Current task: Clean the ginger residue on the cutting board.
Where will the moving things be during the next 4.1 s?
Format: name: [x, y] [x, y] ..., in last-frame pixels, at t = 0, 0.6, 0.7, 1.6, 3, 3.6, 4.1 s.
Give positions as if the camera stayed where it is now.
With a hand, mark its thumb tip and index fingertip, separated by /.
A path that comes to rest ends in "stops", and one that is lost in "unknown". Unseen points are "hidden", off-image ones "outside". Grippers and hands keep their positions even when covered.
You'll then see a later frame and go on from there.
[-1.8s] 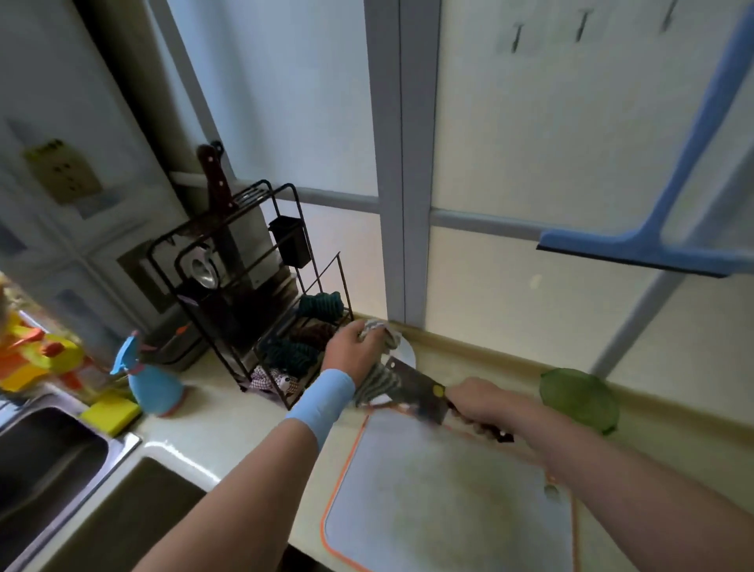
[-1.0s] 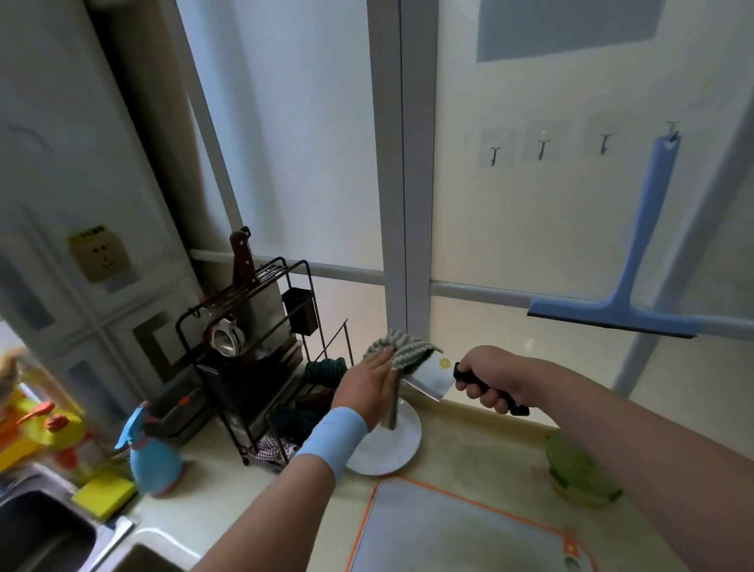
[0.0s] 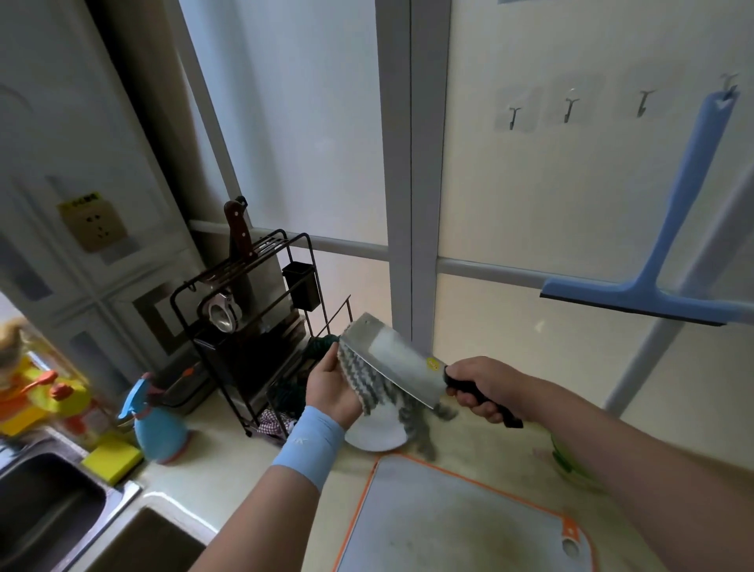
cleaver with black handle: [412, 370] [425, 332] [417, 332] [415, 367] [600, 444] [588, 439] [596, 444]
gray and white striped cloth: [383, 392] [398, 427] [394, 429] [418, 402] [401, 490] [401, 490] [430, 505]
left hand: [344, 345]/[373, 339] [370, 374]/[394, 382] [357, 372]/[384, 375] [398, 381]/[406, 360] [556, 457]/[559, 425] [578, 471]/[577, 440] [422, 498]/[437, 478]
right hand: [449, 371]/[452, 393] [452, 339]/[453, 362] [448, 342]/[446, 364] [432, 359]/[440, 378] [632, 472]/[639, 465] [629, 467]/[609, 453] [472, 492]/[459, 484]

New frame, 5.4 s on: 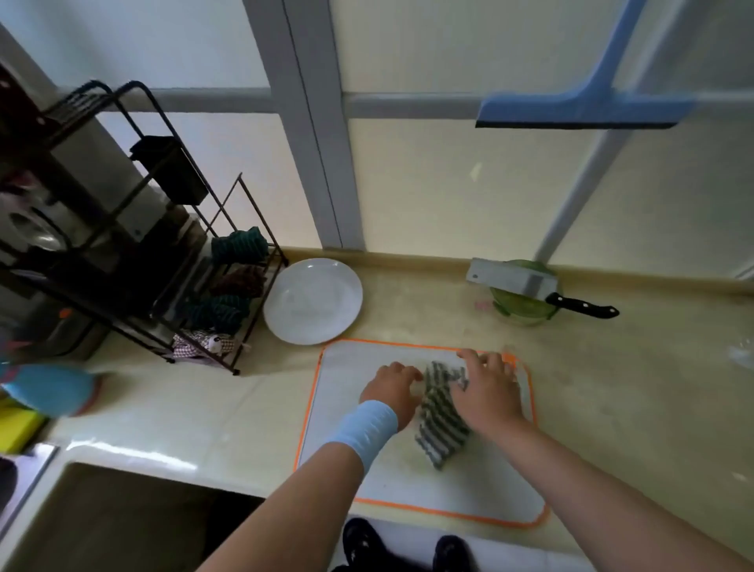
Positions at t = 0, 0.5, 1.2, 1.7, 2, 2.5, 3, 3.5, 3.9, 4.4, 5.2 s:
gray and white striped cloth: [441, 412] [471, 392] [413, 381] [335, 368] [402, 353] [484, 373] [462, 396] [418, 435] [394, 435] [474, 394] [348, 426]
left hand: [415, 393]/[417, 372] [397, 414]/[399, 365] [347, 381]/[359, 359] [325, 381]/[329, 351] [327, 381]/[333, 358] [382, 386]/[378, 360] [389, 407]/[392, 384] [360, 420]/[361, 393] [325, 442]/[327, 418] [316, 425]/[327, 406] [291, 433]/[307, 404]
right hand: [454, 385]/[461, 353] [485, 391]/[475, 360] [418, 402]/[402, 371] [335, 384]/[326, 371] [394, 379]/[398, 343] [485, 399]/[486, 360] [469, 427]/[467, 383] [436, 464]/[422, 418] [394, 478]/[391, 436] [464, 426]/[474, 390] [324, 459]/[320, 429]

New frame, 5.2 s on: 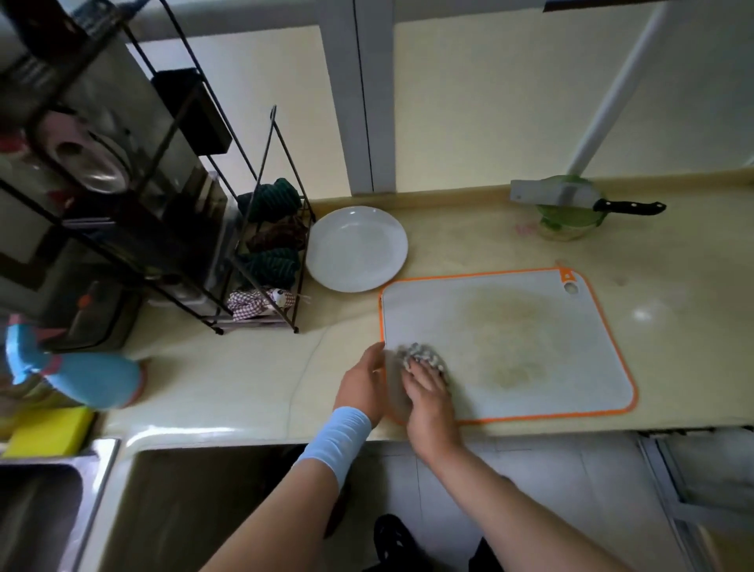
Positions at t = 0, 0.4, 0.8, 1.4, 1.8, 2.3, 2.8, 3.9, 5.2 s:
gray and white striped cloth: [422, 362] [487, 352] [403, 360] [370, 371] [363, 339] [358, 398] [371, 388] [193, 504] [143, 520]
left hand: [377, 373]/[383, 343] [368, 371]/[382, 341] [370, 370]/[372, 345] [351, 376]/[361, 344] [338, 357]/[364, 336] [320, 403]/[336, 396] [337, 409]/[359, 404] [162, 486]/[172, 480] [133, 492]/[128, 500]
right hand: [415, 391]/[400, 366] [488, 385]/[491, 342] [419, 380]/[403, 346] [394, 387]/[368, 367] [387, 355]/[379, 356] [340, 440]/[339, 406] [367, 421]/[379, 400] [203, 489]/[205, 476] [165, 470]/[171, 498]

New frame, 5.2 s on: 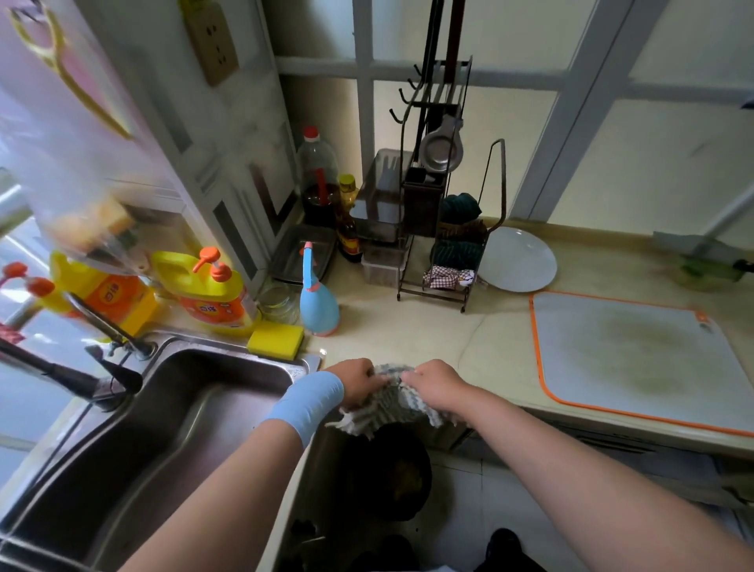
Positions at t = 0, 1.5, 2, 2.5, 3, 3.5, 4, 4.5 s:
gray and white striped cloth: [389, 402] [575, 323] [619, 332] [574, 339] [626, 341] [669, 358] [713, 341] [603, 273]
left hand: [387, 379]/[371, 388] [546, 313]/[553, 294] [542, 311]/[541, 304] [546, 311]/[545, 290] [553, 337]/[556, 319] [593, 350]/[591, 328] [696, 343]/[684, 316] [590, 263]/[587, 253]
right hand: [406, 372]/[417, 390] [563, 341]/[550, 320] [629, 330]/[619, 309] [550, 353]/[532, 336] [617, 368]/[596, 348] [706, 395]/[664, 378] [727, 329]/[708, 315] [620, 279]/[603, 265]

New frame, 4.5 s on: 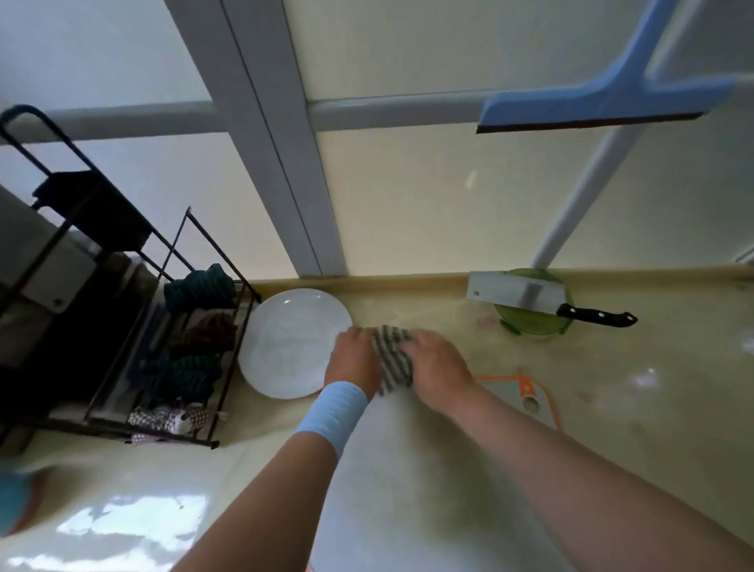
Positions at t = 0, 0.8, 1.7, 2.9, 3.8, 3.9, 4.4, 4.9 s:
gray and white striped cloth: [392, 357] [441, 312] [344, 300] [532, 357] [581, 380] [578, 416] [600, 384] [601, 507]
left hand: [370, 350]/[373, 330] [383, 339]/[394, 307] [343, 317]/[335, 295] [453, 386]/[459, 353] [538, 456]/[538, 416] [536, 460]/[534, 418] [537, 464]/[538, 429] [549, 476]/[543, 442]
right hand: [413, 362]/[396, 342] [428, 339]/[441, 316] [356, 316]/[345, 298] [555, 399]/[543, 369] [589, 412]/[564, 398] [588, 443]/[570, 448] [626, 399]/[616, 366] [609, 519]/[618, 522]

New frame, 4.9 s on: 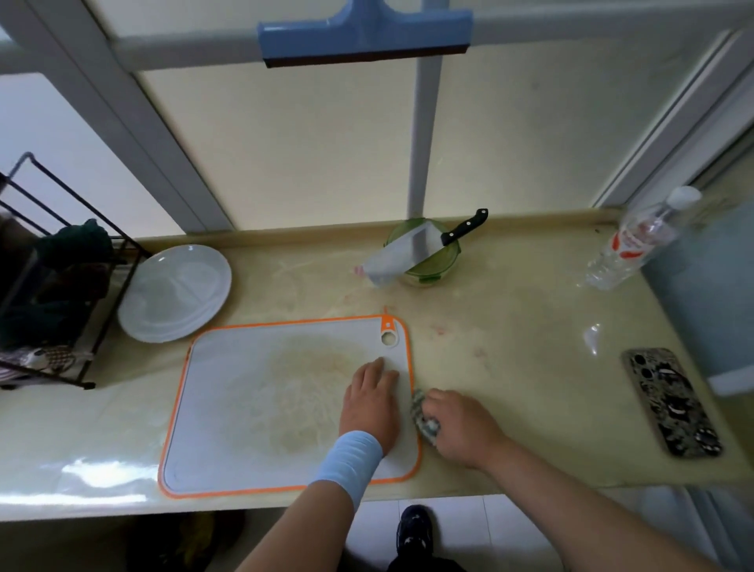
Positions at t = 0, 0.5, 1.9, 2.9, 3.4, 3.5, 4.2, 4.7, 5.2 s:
gray and white striped cloth: [425, 416] [413, 412] [118, 389] outside outside outside outside outside outside
left hand: [389, 396]/[393, 369] [377, 445]/[387, 421] [57, 434]/[81, 402] outside outside outside outside outside outside
right hand: [430, 426]/[436, 428] [439, 438]/[426, 419] [136, 391]/[131, 368] outside outside outside outside outside outside

